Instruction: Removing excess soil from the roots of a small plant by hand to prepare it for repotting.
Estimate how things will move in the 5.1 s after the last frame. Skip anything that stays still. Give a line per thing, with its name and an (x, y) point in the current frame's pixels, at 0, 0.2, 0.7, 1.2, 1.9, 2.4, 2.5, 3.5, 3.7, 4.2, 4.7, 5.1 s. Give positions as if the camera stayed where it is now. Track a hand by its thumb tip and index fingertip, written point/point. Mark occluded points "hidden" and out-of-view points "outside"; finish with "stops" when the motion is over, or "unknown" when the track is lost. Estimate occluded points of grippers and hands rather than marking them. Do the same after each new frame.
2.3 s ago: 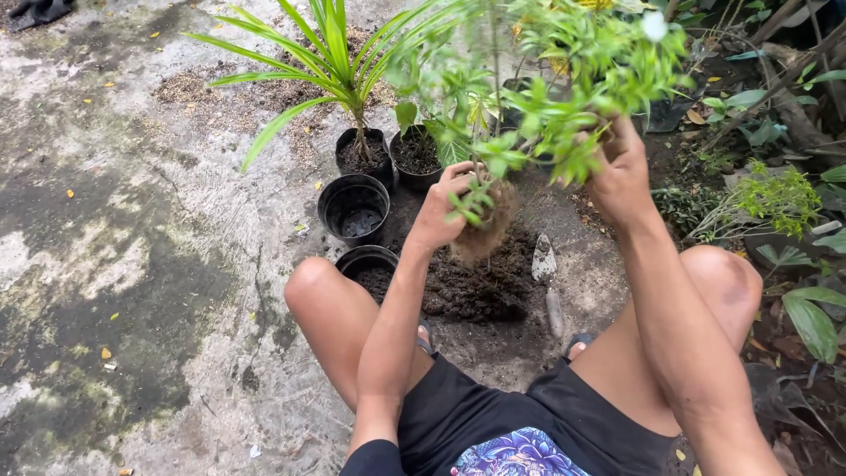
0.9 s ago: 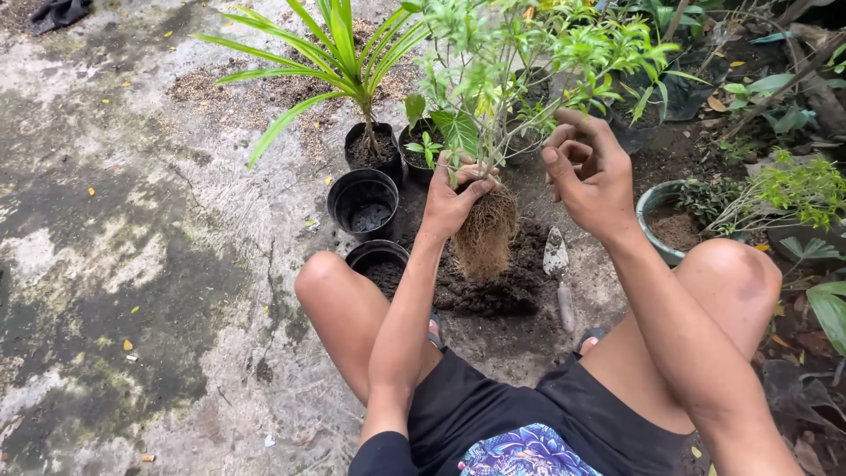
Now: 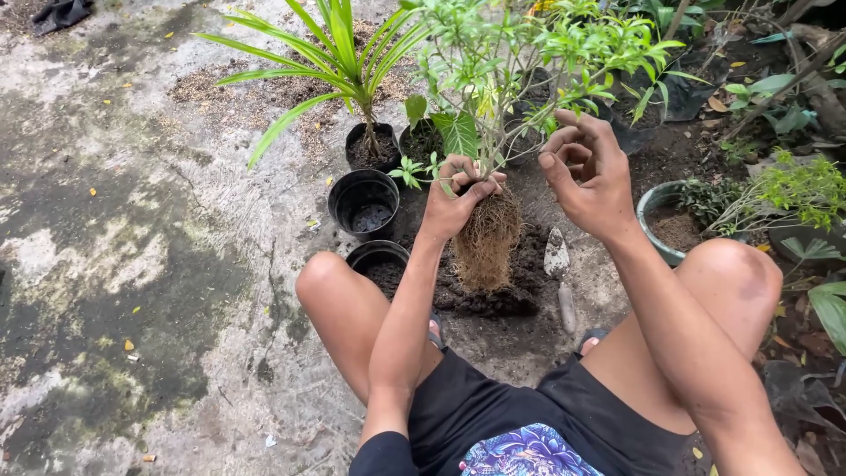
left hand: (493, 181)/(474, 176) (494, 184)/(476, 179) (499, 187)/(480, 179) (492, 178)/(483, 169) (489, 176)/(480, 168) (490, 180)/(481, 169) (491, 180)/(482, 168) (501, 180)/(488, 175) stops
right hand: (548, 153)/(560, 111) (548, 152)/(563, 110) (548, 155)/(564, 109) (536, 174)/(534, 151) (542, 171)/(522, 150) (529, 168)/(523, 138) (528, 166)/(524, 138) (537, 165)/(527, 155) (542, 161)/(529, 153) stops

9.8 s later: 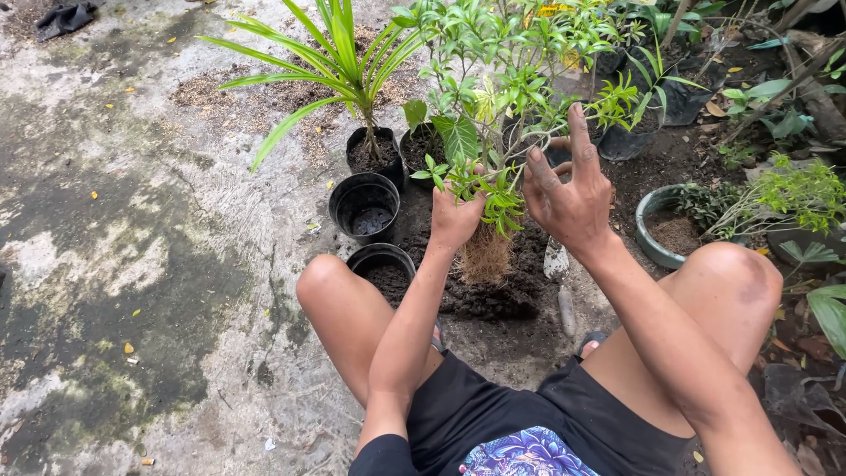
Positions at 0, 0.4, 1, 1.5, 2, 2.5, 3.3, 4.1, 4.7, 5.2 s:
small leafy plant with bare roots: (504, 127) (504, 126) (504, 120) (505, 120) (502, 123) (500, 123) (505, 121) (503, 120) (479, 127) (485, 124)
right hand: (538, 164)/(526, 147) (537, 164)/(527, 146) (544, 161)/(541, 126) (548, 159)/(574, 132) (550, 151)/(565, 152) (552, 147)/(561, 149) (547, 147)/(561, 128) (564, 135)/(569, 128) (546, 151)/(549, 121) (544, 153)/(537, 148)

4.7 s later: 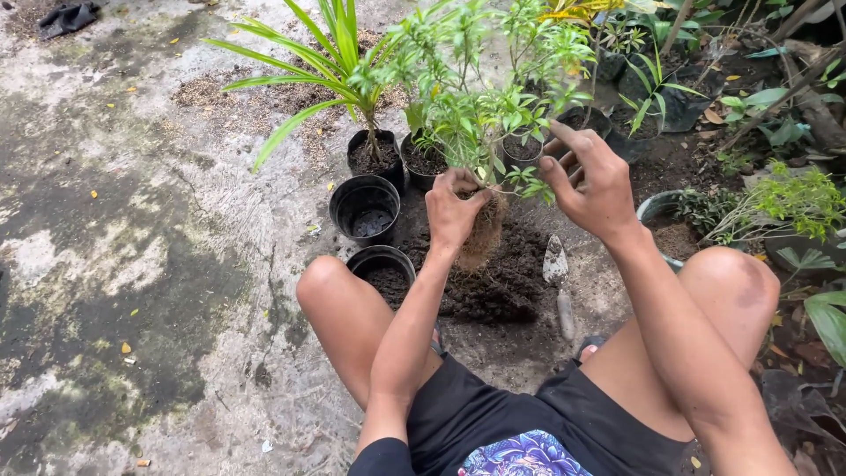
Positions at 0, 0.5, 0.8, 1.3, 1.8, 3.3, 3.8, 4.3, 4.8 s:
right hand: (546, 154)/(550, 124) (544, 156)/(537, 150) (540, 168)/(515, 157) (540, 162)/(511, 153) (544, 165)/(502, 154) (537, 175)/(499, 152) (536, 174)/(499, 152) (541, 170)/(507, 148) (553, 164)/(534, 150)

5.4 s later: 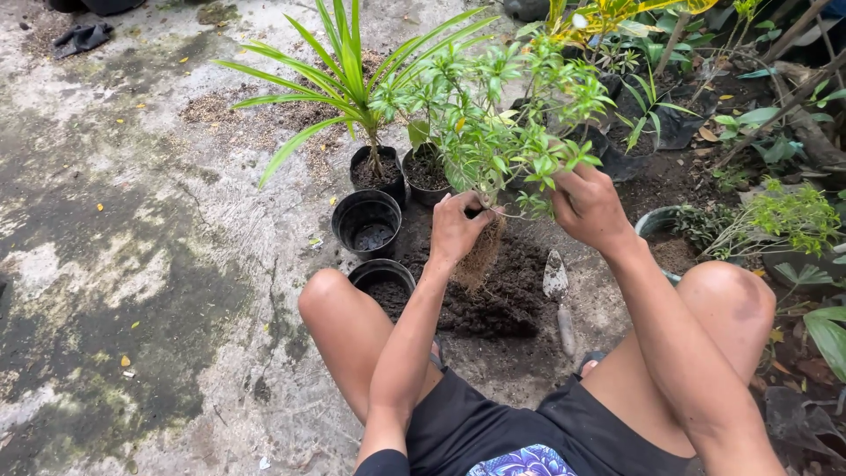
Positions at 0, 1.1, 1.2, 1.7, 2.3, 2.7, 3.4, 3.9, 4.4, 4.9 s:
left hand: (497, 214)/(484, 208) (497, 205)/(483, 201) (497, 206)/(483, 200) (499, 207)/(483, 200) (501, 201)/(482, 207) (495, 195)/(483, 215) (496, 201)/(488, 210) (494, 205)/(483, 209) (502, 207)/(489, 214) (505, 208)/(493, 219)
right hand: (556, 181)/(547, 180) (534, 196)/(503, 182) (535, 196)/(504, 182) (557, 185)/(521, 159) (527, 205)/(525, 192) (529, 203)/(529, 195) (523, 214)/(528, 202) (521, 209)/(519, 208) stops

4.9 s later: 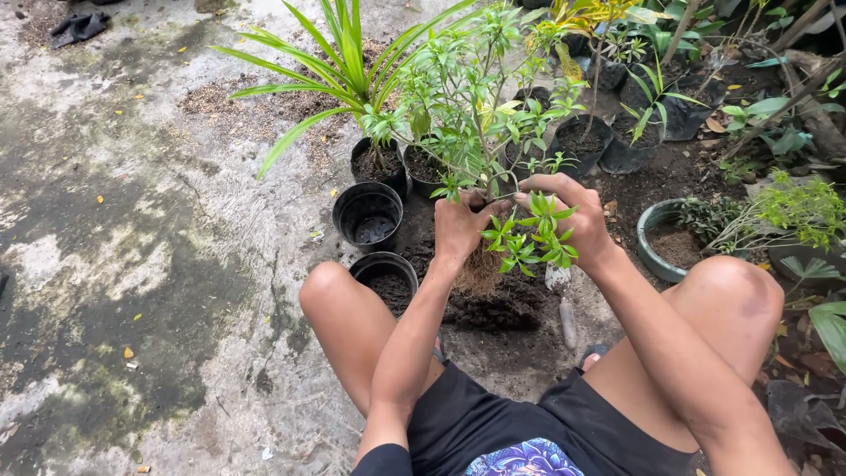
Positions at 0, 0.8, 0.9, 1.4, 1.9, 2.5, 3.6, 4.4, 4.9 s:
small leafy plant with bare roots: (481, 149) (481, 149) (481, 149) (481, 149) (481, 149) (488, 146) (525, 140) (536, 148) (521, 140)
left hand: (505, 199)/(493, 210) (505, 200)/(492, 215) (505, 200)/(492, 214) (504, 200)/(492, 211) (505, 199)/(493, 209) (506, 196)/(488, 199) (511, 192)/(506, 180) (501, 190)/(504, 192) (491, 189)/(489, 186)
right hand: (522, 201)/(515, 196) (518, 203)/(518, 196) (517, 204)/(517, 197) (520, 201)/(517, 196) (523, 198)/(515, 197) (517, 191)/(528, 188) (537, 177)/(534, 176) (529, 183)/(530, 164) (560, 163)/(569, 147)

